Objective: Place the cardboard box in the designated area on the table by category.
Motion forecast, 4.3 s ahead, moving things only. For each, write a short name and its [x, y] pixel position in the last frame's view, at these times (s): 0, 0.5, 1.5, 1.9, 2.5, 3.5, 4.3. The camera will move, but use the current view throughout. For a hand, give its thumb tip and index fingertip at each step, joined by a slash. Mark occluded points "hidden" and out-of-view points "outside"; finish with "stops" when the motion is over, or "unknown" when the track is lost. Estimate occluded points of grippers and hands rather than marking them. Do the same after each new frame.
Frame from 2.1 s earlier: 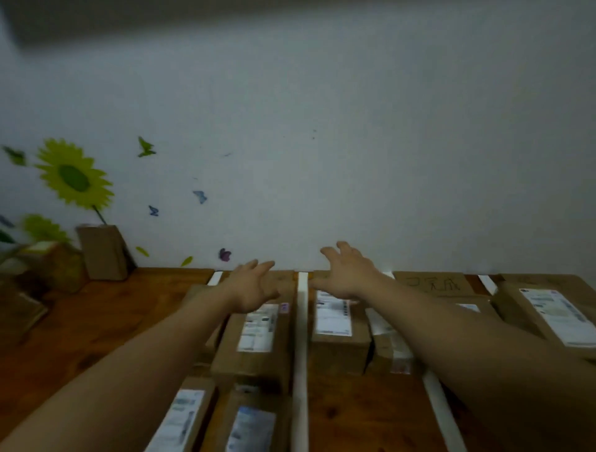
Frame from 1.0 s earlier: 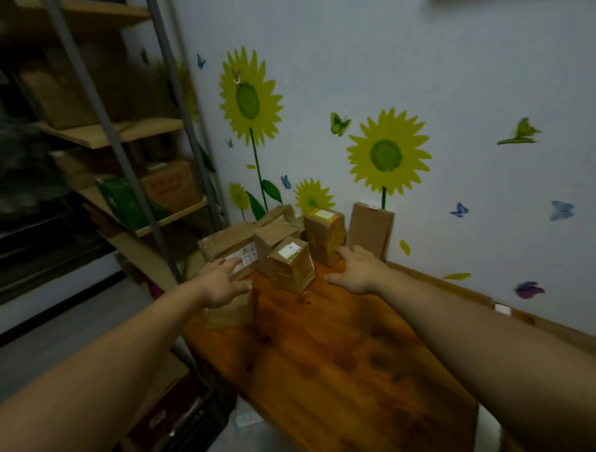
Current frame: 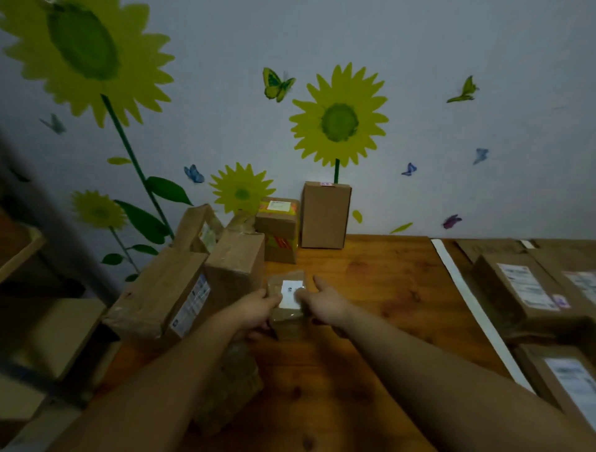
small narrow cardboard box: [288, 300] [344, 249] [499, 254] outside outside [572, 366] hidden
left hand: [280, 294]/[279, 294] [341, 282]/[336, 269] [521, 295]/[534, 272] outside outside outside/[557, 349] [261, 347]/[230, 314]
right hand: [297, 293]/[308, 277] [369, 283]/[381, 287] [585, 328]/[592, 283] outside outside outside [365, 308]/[353, 277]

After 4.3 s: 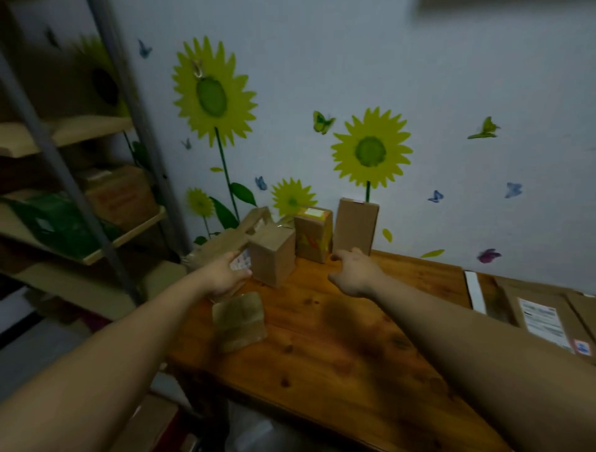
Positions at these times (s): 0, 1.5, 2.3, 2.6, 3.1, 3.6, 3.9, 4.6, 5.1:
cardboard box with blue-marked label: [273, 253] [275, 253] [348, 241] [523, 320] outside outside outside outside outside
left hand: [251, 271]/[242, 253] [265, 247]/[256, 238] [307, 264]/[307, 232] [487, 348]/[484, 293] outside outside outside outside outside
right hand: [328, 271]/[332, 254] [271, 225]/[288, 240] [343, 277]/[363, 262] [576, 390]/[578, 374] outside outside outside outside outside

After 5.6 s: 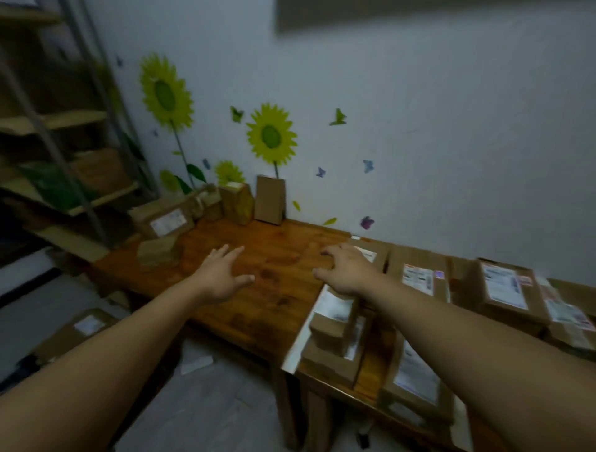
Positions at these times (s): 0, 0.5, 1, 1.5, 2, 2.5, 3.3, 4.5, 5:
small tape-wrapped parcel: [159, 252] [159, 252] [158, 253] [175, 264] [233, 258] [258, 216] [221, 176] [485, 342] [505, 338]
left hand: [256, 273]/[242, 242] [161, 249]/[148, 232] [139, 233]/[130, 226] [151, 240]/[153, 244] [207, 229]/[208, 237] [231, 198]/[228, 202] [207, 182]/[202, 158] [477, 359]/[483, 306] [501, 360]/[494, 318]
right hand: [310, 270]/[321, 250] [206, 238]/[217, 226] [170, 233]/[181, 224] [160, 244]/[163, 242] [217, 227]/[238, 243] [251, 208]/[261, 215] [197, 184]/[229, 166] [463, 369]/[495, 329] [502, 368]/[513, 326]

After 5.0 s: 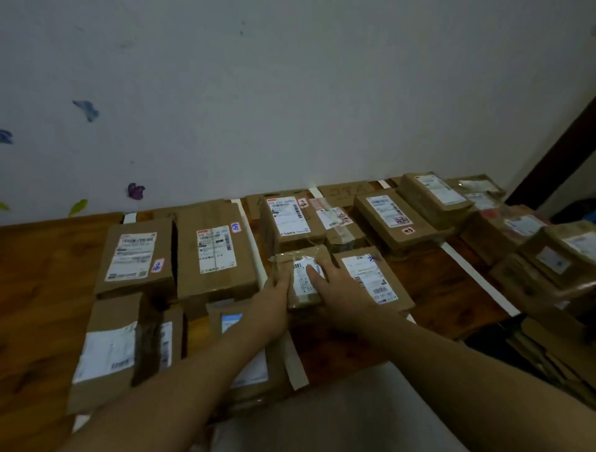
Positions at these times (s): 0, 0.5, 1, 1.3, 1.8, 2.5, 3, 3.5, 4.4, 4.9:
small tape-wrapped parcel: [303, 278] [317, 288] [314, 296] stops
flat cardboard box with red-stamped label: outside outside outside outside outside outside outside outside outside [179, 296]
left hand: [306, 299]/[290, 260] [319, 317]/[299, 274] [219, 279]/[188, 241] outside outside outside outside outside outside [7, 363]/[20, 305]
right hand: [308, 306]/[305, 260] [326, 310]/[311, 275] [234, 276]/[230, 234] outside outside outside outside outside outside outside/[74, 338]

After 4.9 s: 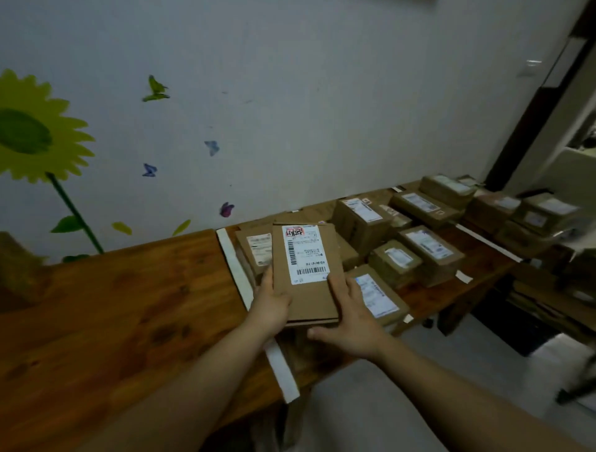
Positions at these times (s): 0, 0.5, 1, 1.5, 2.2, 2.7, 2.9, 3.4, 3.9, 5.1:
flat cardboard box with red-stamped label: [306, 273] [364, 293] [368, 289] stops
cardboard box with yellow and red tape: [19, 270] [19, 270] [19, 270] [19, 270] outside [12, 284] [16, 291] outside outside [493, 208]
left hand: [292, 287]/[280, 258] [399, 324]/[357, 289] [359, 285]/[330, 255] [4, 369]/outside outside outside outside outside outside [491, 228]/[469, 203]
right hand: [307, 328]/[332, 265] [395, 321]/[388, 277] [360, 284]/[350, 253] [88, 338]/[100, 283] outside outside/[16, 241] outside/[1, 255] outside outside [492, 246]/[527, 201]

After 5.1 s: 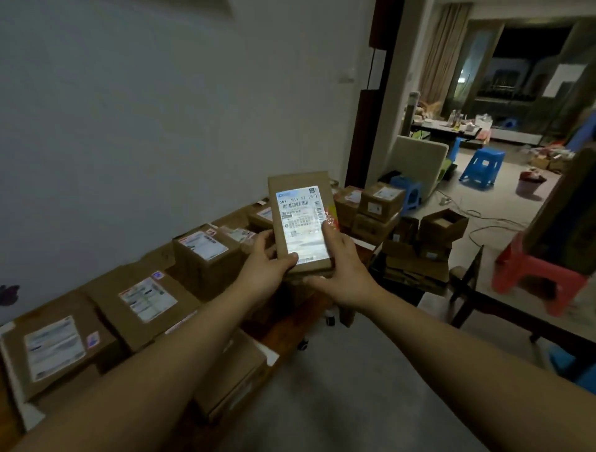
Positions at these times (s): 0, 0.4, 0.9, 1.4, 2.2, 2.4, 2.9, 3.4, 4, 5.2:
cardboard box with yellow and red tape: [304, 225] [333, 203] [358, 208] [355, 225] [365, 218] hidden hidden hidden hidden hidden
left hand: [295, 253]/[275, 227] [333, 216]/[322, 202] [364, 221]/[340, 205] [362, 241]/[342, 230] [321, 227]/[293, 221] [284, 259]/[242, 255] outside unknown
right hand: [301, 274]/[323, 215] [340, 230]/[345, 198] [364, 228]/[357, 206] [362, 246]/[349, 228] [330, 222]/[310, 210] [297, 232]/[272, 213] [71, 401]/[30, 352] unknown

